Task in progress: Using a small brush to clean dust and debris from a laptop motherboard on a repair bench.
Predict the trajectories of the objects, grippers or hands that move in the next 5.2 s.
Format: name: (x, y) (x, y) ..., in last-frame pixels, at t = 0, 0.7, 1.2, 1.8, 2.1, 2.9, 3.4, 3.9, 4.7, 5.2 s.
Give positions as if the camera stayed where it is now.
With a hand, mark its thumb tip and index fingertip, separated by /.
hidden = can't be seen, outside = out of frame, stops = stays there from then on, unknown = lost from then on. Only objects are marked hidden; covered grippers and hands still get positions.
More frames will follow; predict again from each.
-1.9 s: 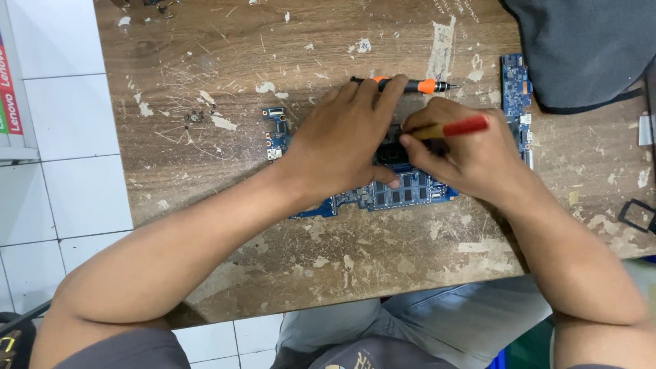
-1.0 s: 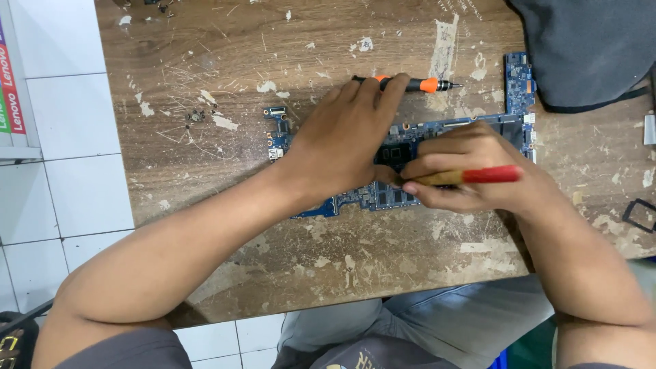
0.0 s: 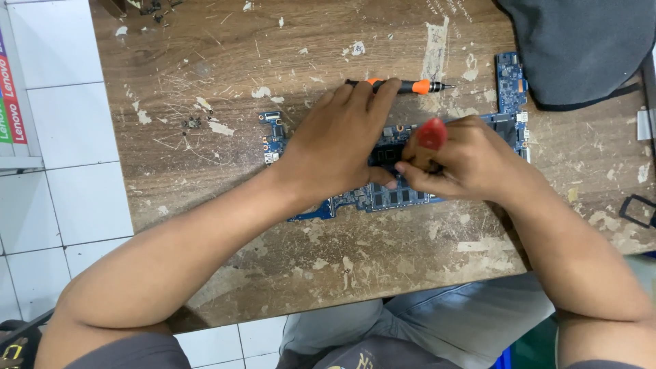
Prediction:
small wooden brush with red handle tip: (422, 150) (426, 151) (452, 151) (457, 151) (450, 165) (469, 147) (442, 184) (421, 182) (411, 176) (416, 180)
left hand: (393, 191)/(394, 84) (395, 192)/(395, 84) (394, 192)/(394, 85) (389, 178)/(398, 88) (387, 177)/(397, 89) (382, 172)/(399, 86) (381, 172)/(398, 88) (382, 171)/(405, 89) (373, 166)/(397, 85) (379, 166)/(399, 84)
right hand: (398, 168)/(412, 165) (405, 167)/(427, 167) (405, 178)/(412, 168) (419, 177)/(426, 171) (407, 190)/(406, 178) (445, 182)/(448, 177) (426, 214)/(419, 211) (413, 210)/(407, 204) (413, 193)/(434, 191) (409, 189)/(424, 188)

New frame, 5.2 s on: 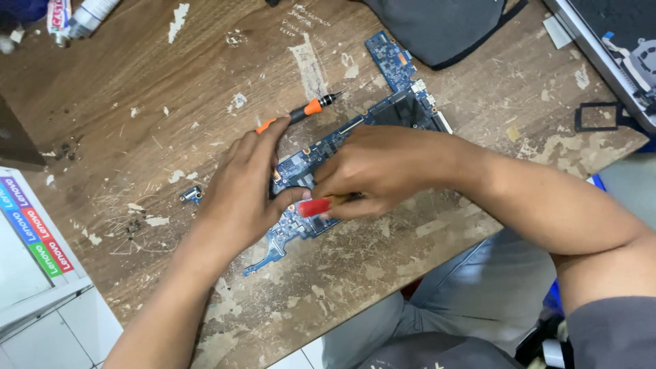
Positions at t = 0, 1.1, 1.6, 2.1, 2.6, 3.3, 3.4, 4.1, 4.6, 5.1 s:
small wooden brush with red handle tip: (328, 203) (332, 222) (337, 217) (345, 215) (346, 213) (343, 204) (347, 213) (366, 177) (374, 155) (369, 161)
right hand: (324, 215)/(340, 206) (304, 241)/(304, 238) (298, 254)/(302, 237) (306, 251)/(305, 235) (317, 257)/(308, 232) (329, 239)/(330, 229) (329, 248)/(327, 239) (363, 212)/(371, 205) (356, 194)/(345, 187) (353, 202)/(345, 199)

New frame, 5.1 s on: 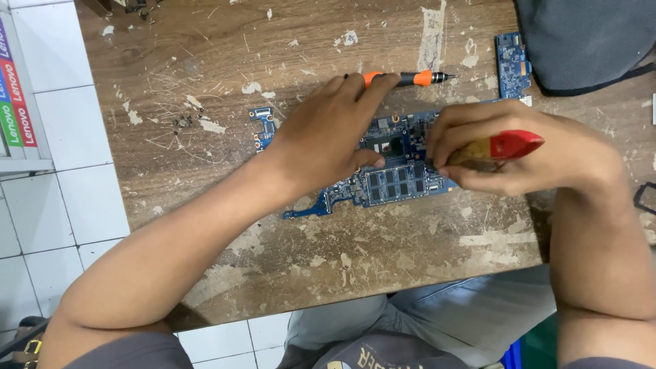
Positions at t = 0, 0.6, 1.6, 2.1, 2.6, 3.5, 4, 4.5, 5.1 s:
small wooden brush with red handle tip: (485, 151) (477, 167) (468, 179) (488, 152) (421, 189) (501, 135) (473, 158) (467, 163) (480, 145)
right hand: (447, 185)/(435, 179) (443, 189)/(432, 190) (444, 199)/(432, 204) (452, 166)/(427, 163) (391, 197)/(372, 185) (444, 167)/(435, 147) (427, 195)/(430, 164) (420, 195)/(431, 174) (424, 167)/(438, 144)

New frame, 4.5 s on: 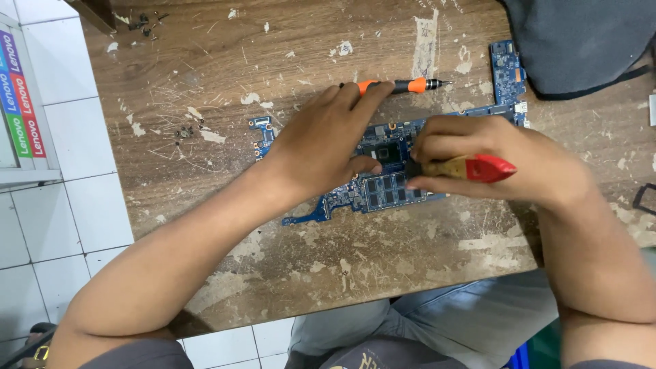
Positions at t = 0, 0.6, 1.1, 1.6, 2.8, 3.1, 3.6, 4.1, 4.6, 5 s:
small wooden brush with red handle tip: (461, 168) (474, 150) (465, 129) (459, 165) (419, 131) (386, 142) (420, 142) (412, 159) (411, 176) (422, 171)
blue laptop motherboard: (393, 158) (393, 158) (386, 126) stops
left hand: (378, 173)/(387, 86) (375, 166)/(385, 83) (365, 136)/(372, 67) (369, 138)/(374, 88) (368, 136)/(371, 95) (354, 137)/(373, 99) (354, 120)/(376, 96) (359, 117)/(379, 98) (365, 131)/(379, 96) (367, 138)/(378, 95)
right hand: (417, 200)/(427, 179) (419, 172)/(433, 150) (415, 162)/(421, 137) (421, 188)/(439, 170) (376, 156)/(404, 151) (351, 163)/(369, 154) (363, 164)/(366, 153) (362, 178)/(364, 168) (369, 198)/(361, 190) (394, 195)/(370, 187)

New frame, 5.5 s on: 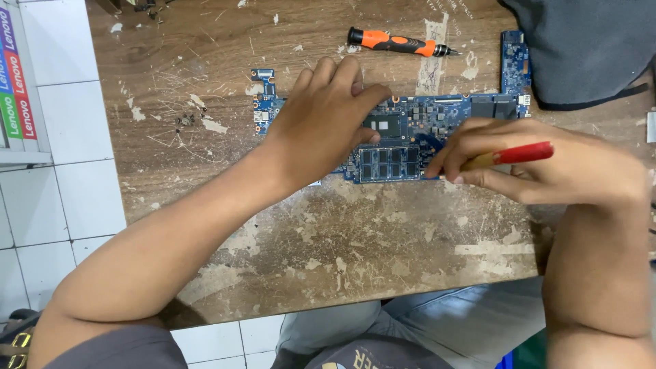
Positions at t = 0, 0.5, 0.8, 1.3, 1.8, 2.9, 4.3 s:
small wooden brush with red handle tip: (494, 158) (417, 183) (426, 172) (471, 125) (472, 148) (460, 168) (437, 166)
right hand: (461, 178)/(441, 183) (384, 196)/(379, 196) (397, 194)/(388, 193) (422, 176)/(421, 143) (416, 186)/(426, 167) (414, 204)/(422, 184) (386, 191)/(392, 166)

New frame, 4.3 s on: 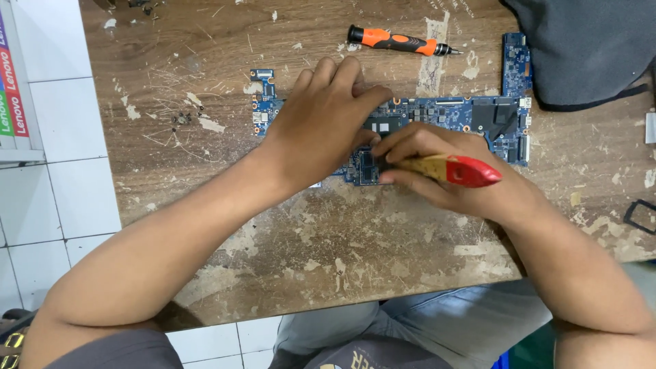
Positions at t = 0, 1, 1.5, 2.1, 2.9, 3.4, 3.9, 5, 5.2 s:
small wooden brush with red handle tip: (439, 167) (458, 152) (455, 156) (462, 171) (427, 151) (485, 128) (441, 147) (482, 150) (462, 169)
right hand: (387, 192)/(393, 167) (441, 178)/(424, 165) (437, 174)/(423, 159) (398, 177)/(398, 160) (383, 180)/(393, 148) (420, 164)/(434, 134) (396, 178)/(406, 153) (422, 173)/(450, 159) (418, 198)/(426, 181)

